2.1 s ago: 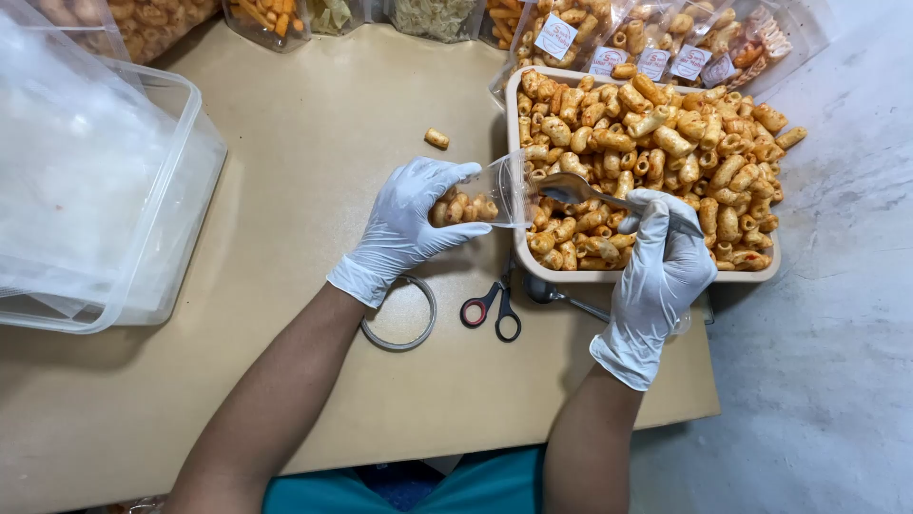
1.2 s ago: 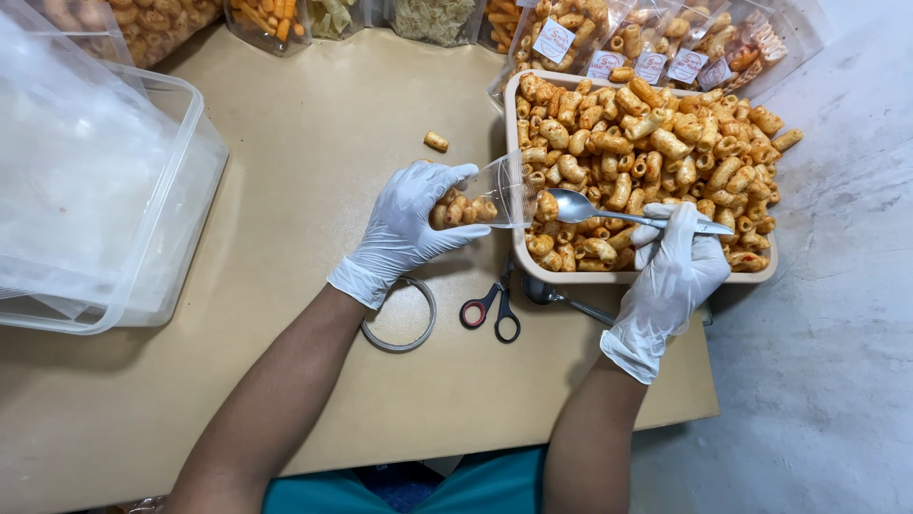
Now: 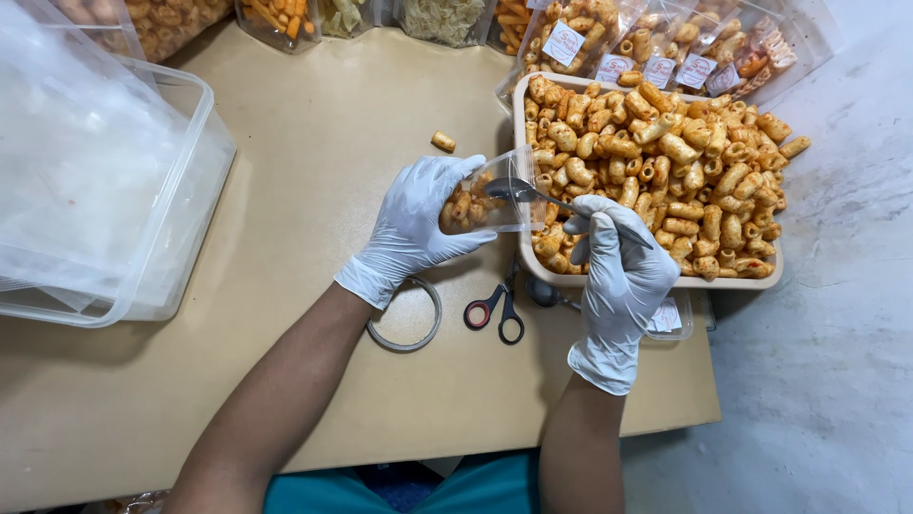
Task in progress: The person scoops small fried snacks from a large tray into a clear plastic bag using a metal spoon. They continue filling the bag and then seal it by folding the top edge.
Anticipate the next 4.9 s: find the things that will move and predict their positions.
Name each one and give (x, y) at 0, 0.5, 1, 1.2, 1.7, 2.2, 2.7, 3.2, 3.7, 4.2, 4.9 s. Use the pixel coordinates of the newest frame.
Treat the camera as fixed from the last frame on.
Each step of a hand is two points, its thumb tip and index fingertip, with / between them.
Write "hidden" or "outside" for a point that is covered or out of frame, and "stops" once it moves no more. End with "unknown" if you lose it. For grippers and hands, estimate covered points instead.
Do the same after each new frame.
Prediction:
metal spoon: (564, 204) (570, 196) (563, 196) (583, 192) (603, 202) (584, 209) (663, 225) (625, 219) (617, 220) (622, 225) (647, 226)
fried tube snack piece: hidden hidden hidden hidden hidden hidden hidden hidden (545, 209) (546, 205) (565, 187)
left hand: (497, 232)/(482, 159) (485, 213)/(480, 148) (488, 246)/(471, 152) (478, 226)/(469, 167) (464, 217)/(465, 154) (466, 224)/(474, 162) (461, 218)/(465, 166) (459, 218)/(465, 167) (466, 222)/(461, 160) (465, 219)/(462, 156) (459, 218)/(464, 164)
right hand: (599, 210)/(581, 204) (603, 208)/(589, 197) (602, 204)/(592, 190) (640, 206)/(623, 196) (666, 210)/(651, 201) (632, 207)/(614, 204) (737, 224)/(699, 223) (673, 216)/(653, 215) (661, 200)/(635, 213) (682, 205)/(651, 218) (724, 221)/(678, 226)

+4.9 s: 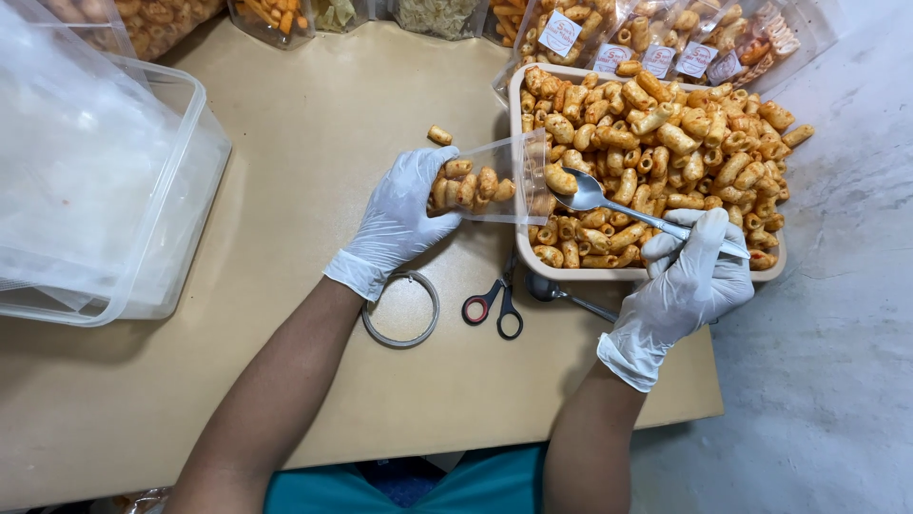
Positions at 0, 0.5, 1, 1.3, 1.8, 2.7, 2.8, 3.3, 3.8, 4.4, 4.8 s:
metal spoon: (645, 218) (553, 197) (579, 199) (590, 199) (587, 202) (588, 201) (587, 199) (571, 191) (550, 198) (591, 206) (603, 206)
fried tube snack piece: (561, 180) (490, 180) hidden hidden hidden hidden hidden hidden hidden hidden hidden
left hand: (456, 213)/(459, 159) (473, 214)/(465, 154) (475, 219)/(457, 159) (480, 229)/(455, 157) (481, 226)/(456, 156) (478, 227)/(458, 162) (479, 225)/(460, 163) (483, 230)/(461, 161) (486, 229)/(467, 164) (474, 220)/(456, 155) (475, 216)/(456, 155)
right hand: (722, 212)/(676, 218) (583, 202)/(572, 197) (626, 205)/(608, 202) (642, 203)/(620, 201) (654, 208)/(631, 206) (642, 210)/(626, 205) (638, 209)/(624, 204) (622, 206)/(607, 199) (588, 208)/(576, 201) (640, 220)/(629, 210) (660, 222)/(649, 211)

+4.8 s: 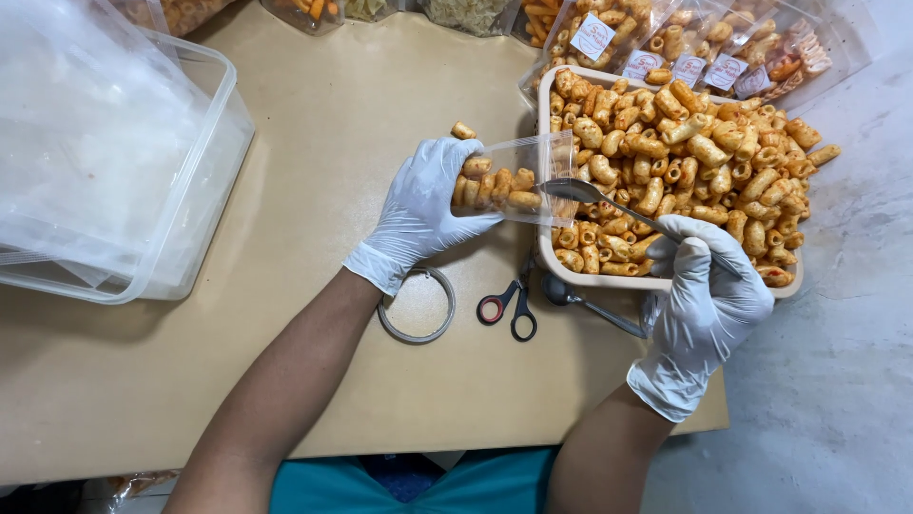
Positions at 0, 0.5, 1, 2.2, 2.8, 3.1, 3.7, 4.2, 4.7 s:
clear plastic zip bag: (514, 183) (514, 183) (515, 186) (501, 167) (512, 185) (512, 185) (508, 181) (512, 190) (513, 188)
metal spoon: (632, 214) (614, 205) (605, 199) (642, 224) (649, 225) (689, 231) (589, 201) (595, 208) (613, 216)
fried tube snack piece: hidden hidden hidden hidden (569, 205) (604, 191) (510, 178) hidden hidden
right hand: (690, 234)/(678, 222) (664, 223)/(650, 212) (650, 216)/(635, 207) (678, 210)/(653, 219) (712, 211)/(681, 218) (763, 230)/(718, 230) (634, 211)/(617, 203) (643, 222)/(624, 214) (672, 232)/(654, 223)

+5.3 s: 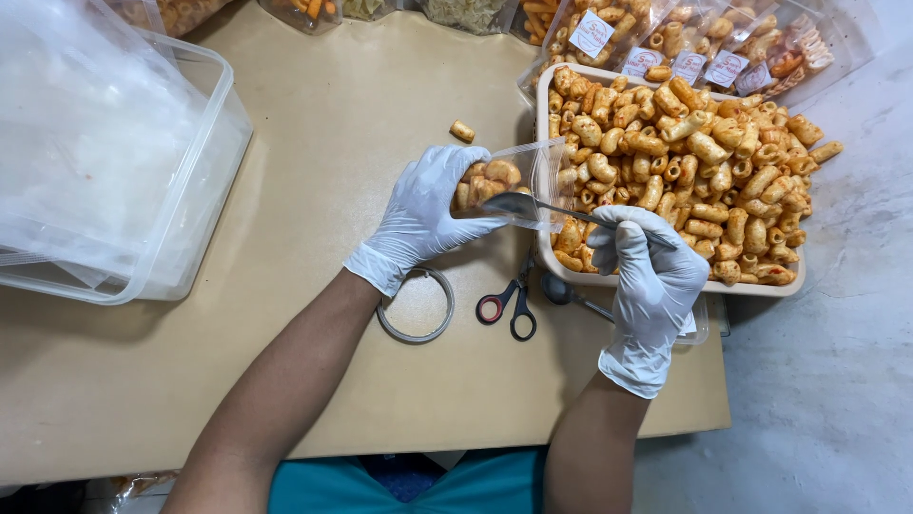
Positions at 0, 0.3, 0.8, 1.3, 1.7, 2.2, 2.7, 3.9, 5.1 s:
clear plastic zip bag: (511, 186) (510, 183) (539, 185) (524, 177) (520, 173) (516, 186) (513, 179) (512, 196) (508, 182)
metal spoon: (573, 214) (621, 202) (657, 202) (634, 203) (649, 199) (638, 204) (639, 207) (615, 208) (590, 205)
left hand: (508, 222)/(486, 156) (497, 222)/(482, 150) (481, 212)/(504, 161) (448, 146)/(475, 148) (438, 131)/(475, 160) (438, 130)/(468, 163) (434, 128)/(475, 153) (446, 136)/(468, 156) (501, 219)/(485, 155)
right hand: (624, 219)/(603, 218) (669, 220)/(648, 209) (730, 220)/(696, 210) (690, 212)/(668, 203) (725, 223)/(692, 212) (711, 221)/(679, 211) (723, 226)/(685, 215) (670, 211)/(641, 210) (640, 214)/(618, 212)

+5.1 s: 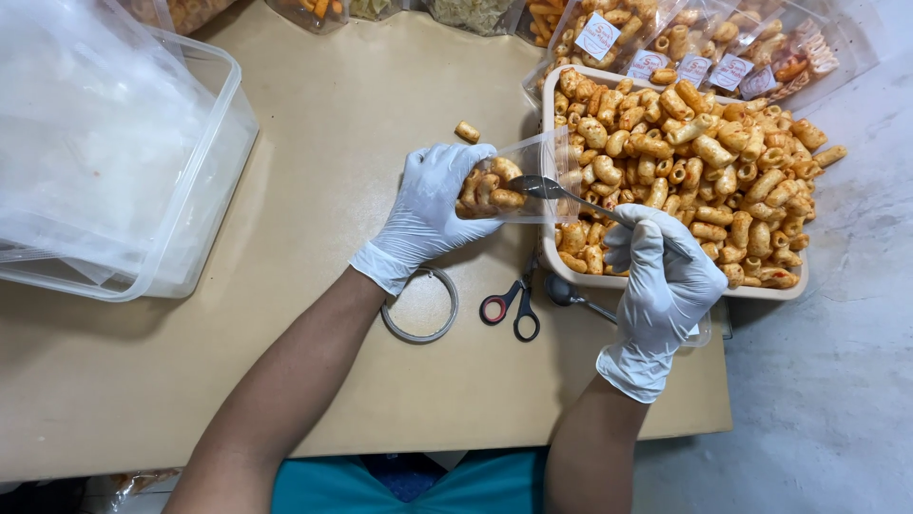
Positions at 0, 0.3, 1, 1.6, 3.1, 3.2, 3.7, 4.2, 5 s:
metal spoon: (595, 207) (608, 205) (676, 224) (684, 223) (683, 201) (674, 204) (695, 213) (655, 219) (691, 200)
right hand: (645, 216)/(623, 214) (665, 218)/(639, 213) (751, 226)/(717, 223) (752, 226)/(724, 224) (726, 220)/(710, 209) (724, 221)/(705, 211) (750, 227)/(725, 217) (717, 209)/(680, 213) (739, 216)/(719, 205)

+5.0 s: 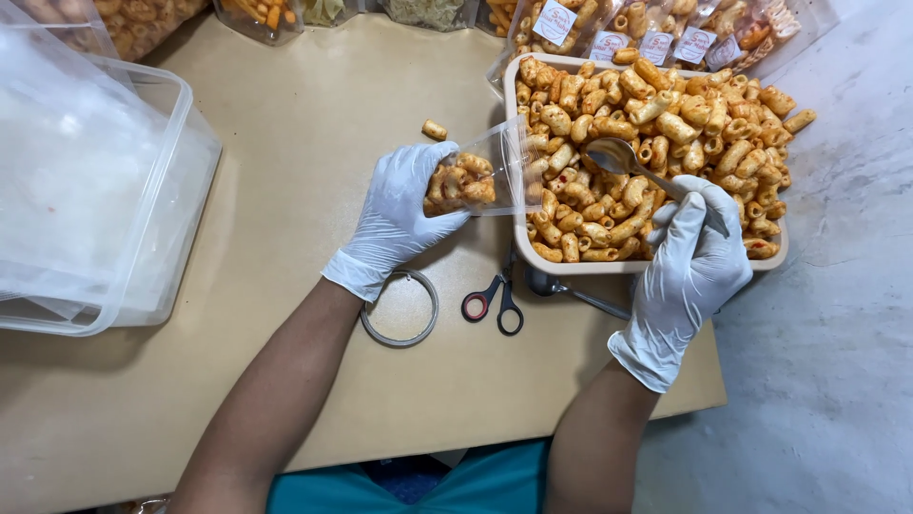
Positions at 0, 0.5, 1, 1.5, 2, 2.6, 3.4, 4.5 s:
metal spoon: (656, 178) (636, 190) (628, 202) (621, 199) (651, 198) (576, 178) (591, 187) (576, 190)
fried tube snack piece with red fleck: hidden hidden (539, 185) (539, 186) (566, 169) (503, 174) (496, 170) (492, 191)
right hand: (704, 191)/(684, 182) (683, 188)/(659, 186) (684, 188)/(654, 194) (675, 186)/(644, 187) (726, 198)/(684, 197) (628, 190)/(608, 177) (648, 197)/(624, 185) (634, 204)/(618, 193)

